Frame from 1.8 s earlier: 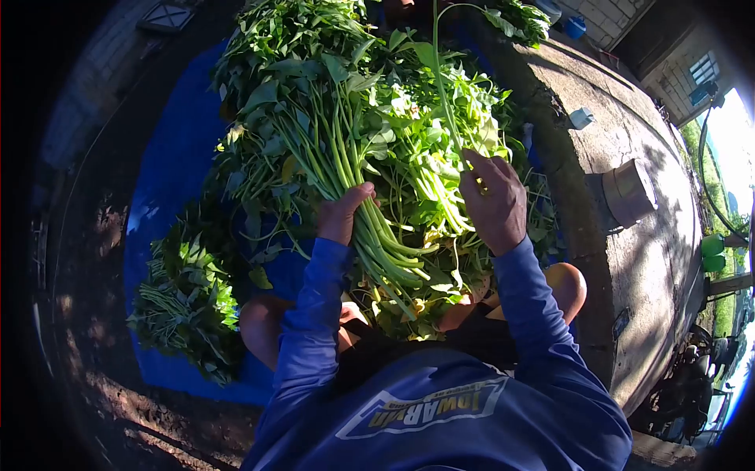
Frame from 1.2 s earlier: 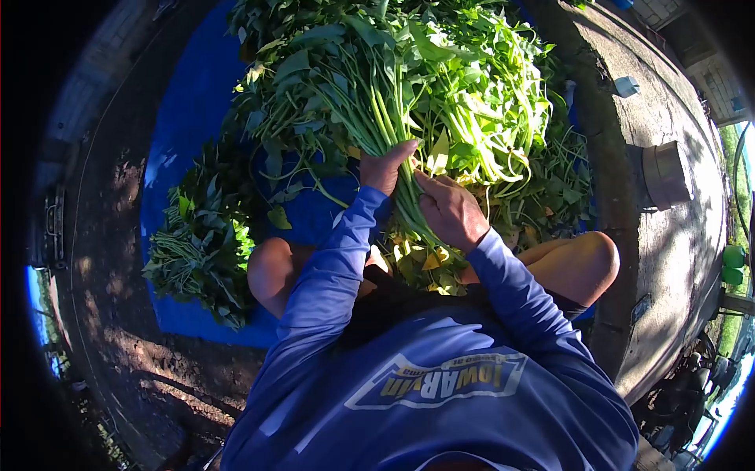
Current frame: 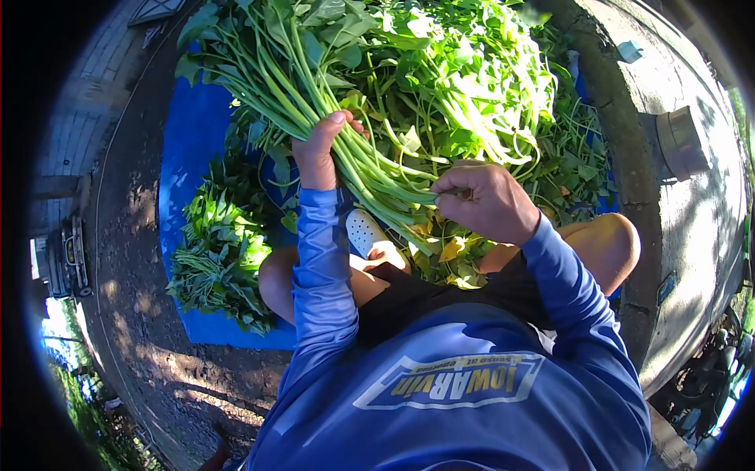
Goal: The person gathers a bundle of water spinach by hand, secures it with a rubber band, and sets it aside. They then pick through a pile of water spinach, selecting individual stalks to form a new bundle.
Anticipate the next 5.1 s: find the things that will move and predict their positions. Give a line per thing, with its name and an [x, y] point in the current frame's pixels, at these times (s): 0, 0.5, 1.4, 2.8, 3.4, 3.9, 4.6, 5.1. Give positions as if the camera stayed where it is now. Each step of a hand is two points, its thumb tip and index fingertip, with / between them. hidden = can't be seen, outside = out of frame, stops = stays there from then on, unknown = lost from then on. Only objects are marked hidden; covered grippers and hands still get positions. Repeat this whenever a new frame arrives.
bundle of water spinach: [309, 106] [290, 88] [265, 112] [314, 96] [324, 101] [334, 107] [371, 109] [364, 128]
water spinach stalk: hidden hidden hidden [502, 53] [513, 100] [508, 108] hidden hidden
left hand: [337, 116]/[338, 106] [350, 122]/[331, 104] [309, 117]/[292, 109] [356, 119]/[344, 101] [357, 119]/[348, 105] [368, 123]/[360, 110] [399, 133]/[403, 131] [397, 142]/[393, 139]
right hand: [446, 203]/[442, 194] [437, 198]/[440, 202] [469, 120]/[473, 115] [532, 92]/[523, 70] [509, 112]/[502, 96] [514, 125]/[508, 102] [425, 128]/[417, 101] [397, 165]/[410, 135]

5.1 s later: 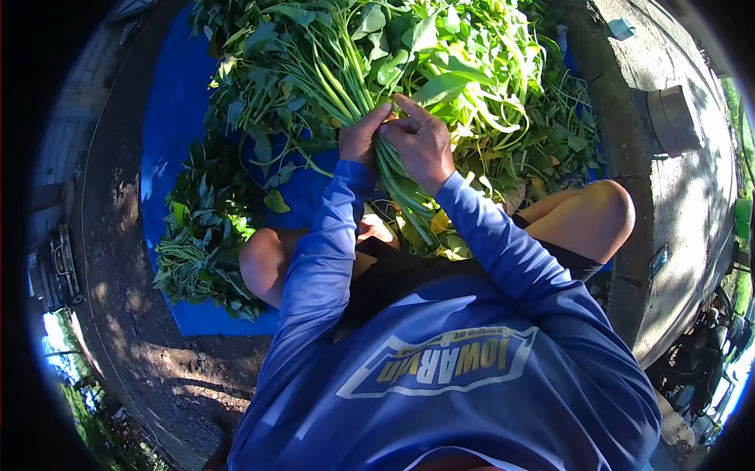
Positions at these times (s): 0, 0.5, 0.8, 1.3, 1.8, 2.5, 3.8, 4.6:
bundle of water spinach: [348, 94] [307, 72] [324, 70] [337, 72] [301, 73] [310, 49] [349, 71] [306, 63]
water spinach stalk: hidden hidden hidden hidden [474, 75] [588, 28] hidden hidden
left hand: [383, 108]/[379, 105] [330, 80]/[337, 82] [350, 74]/[349, 74] [353, 74]/[356, 79] [309, 61]/[319, 69] [348, 69]/[351, 71] [394, 98]/[379, 83] [342, 79]/[338, 78]
right hand: [384, 130]/[397, 100] [445, 185]/[439, 165] [445, 196]/[445, 198] [450, 167]/[431, 153] [500, 97]/[501, 88] [604, 66]/[593, 59] [428, 174]/[424, 156] [510, 68]/[511, 60]

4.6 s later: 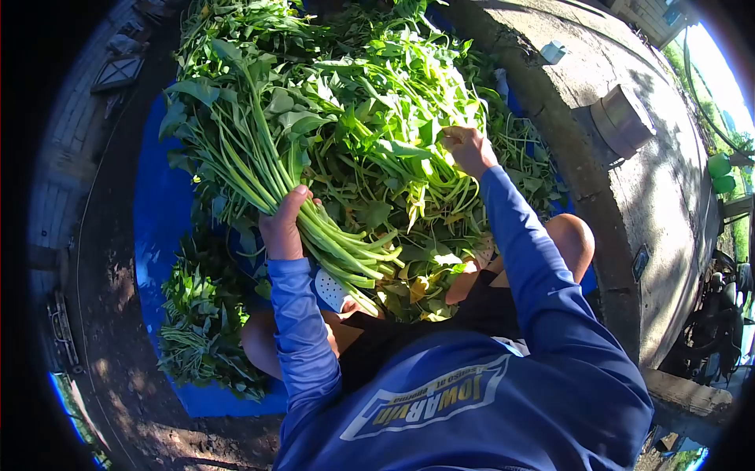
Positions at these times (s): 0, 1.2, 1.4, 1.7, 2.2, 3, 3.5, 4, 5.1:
bundle of water spinach: [269, 177] [305, 183] [307, 185] [318, 184] [308, 182] [304, 184] [261, 191] [255, 227] [293, 190]
water spinach leaf: hidden hidden hidden hidden hidden [373, 154] [528, 188] hidden hidden
left hand: [299, 188]/[297, 185] [330, 192]/[339, 191] [338, 193]/[333, 188] [348, 200]/[347, 198] [339, 199]/[338, 193] [331, 203]/[340, 204] [288, 193]/[299, 189] [281, 238]/[302, 218] [365, 202]/[339, 167]
right hand: [446, 137]/[447, 128] [385, 244]/[374, 223] [383, 248]/[368, 228] [360, 210]/[360, 198] [348, 184]/[351, 183] [354, 207]/[356, 201] [471, 214]/[476, 196] [440, 306]/[427, 291] [475, 244]/[469, 248]

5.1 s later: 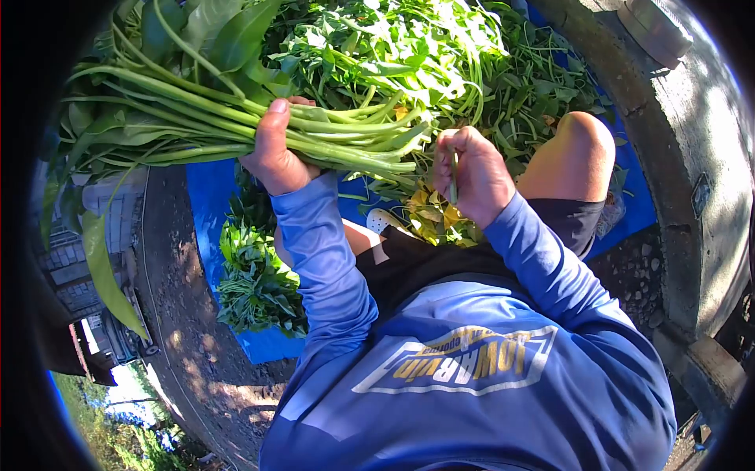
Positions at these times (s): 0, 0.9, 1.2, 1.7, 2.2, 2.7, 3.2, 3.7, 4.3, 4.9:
bundle of water spinach: [218, 118] [207, 81] outside [485, 171] [453, 210] [479, 231] [484, 230] [506, 226] [463, 196] [479, 212]
left hand: [274, 108]/[264, 90] [246, 88]/[251, 82] [275, 50]/[248, 34] [442, 164]/[454, 141] [438, 236]/[411, 184] [463, 217]/[445, 209] [468, 178]/[462, 164] [462, 228]/[470, 227] [442, 182]/[438, 176] [431, 191]/[442, 166]
right hand: [454, 138]/[449, 144] [456, 211]/[443, 175] [450, 214]/[434, 179] [460, 115]/[467, 103] [471, 240]/[473, 197] [486, 272]/[474, 222] [493, 271]/[475, 213] [492, 253]/[472, 226] [469, 234]/[438, 197] [411, 45]/[405, 48]

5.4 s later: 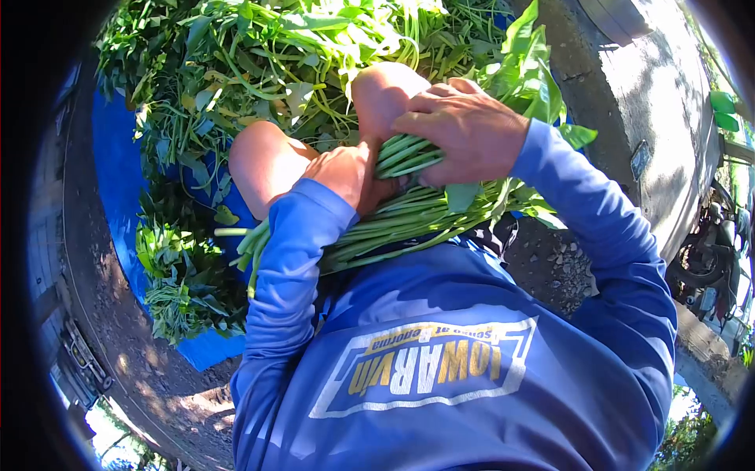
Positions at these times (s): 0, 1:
left hand: [395, 182]/[371, 151] [421, 227]/[374, 163]
right hand: [444, 158]/[412, 122] [676, 115]/[691, 71]

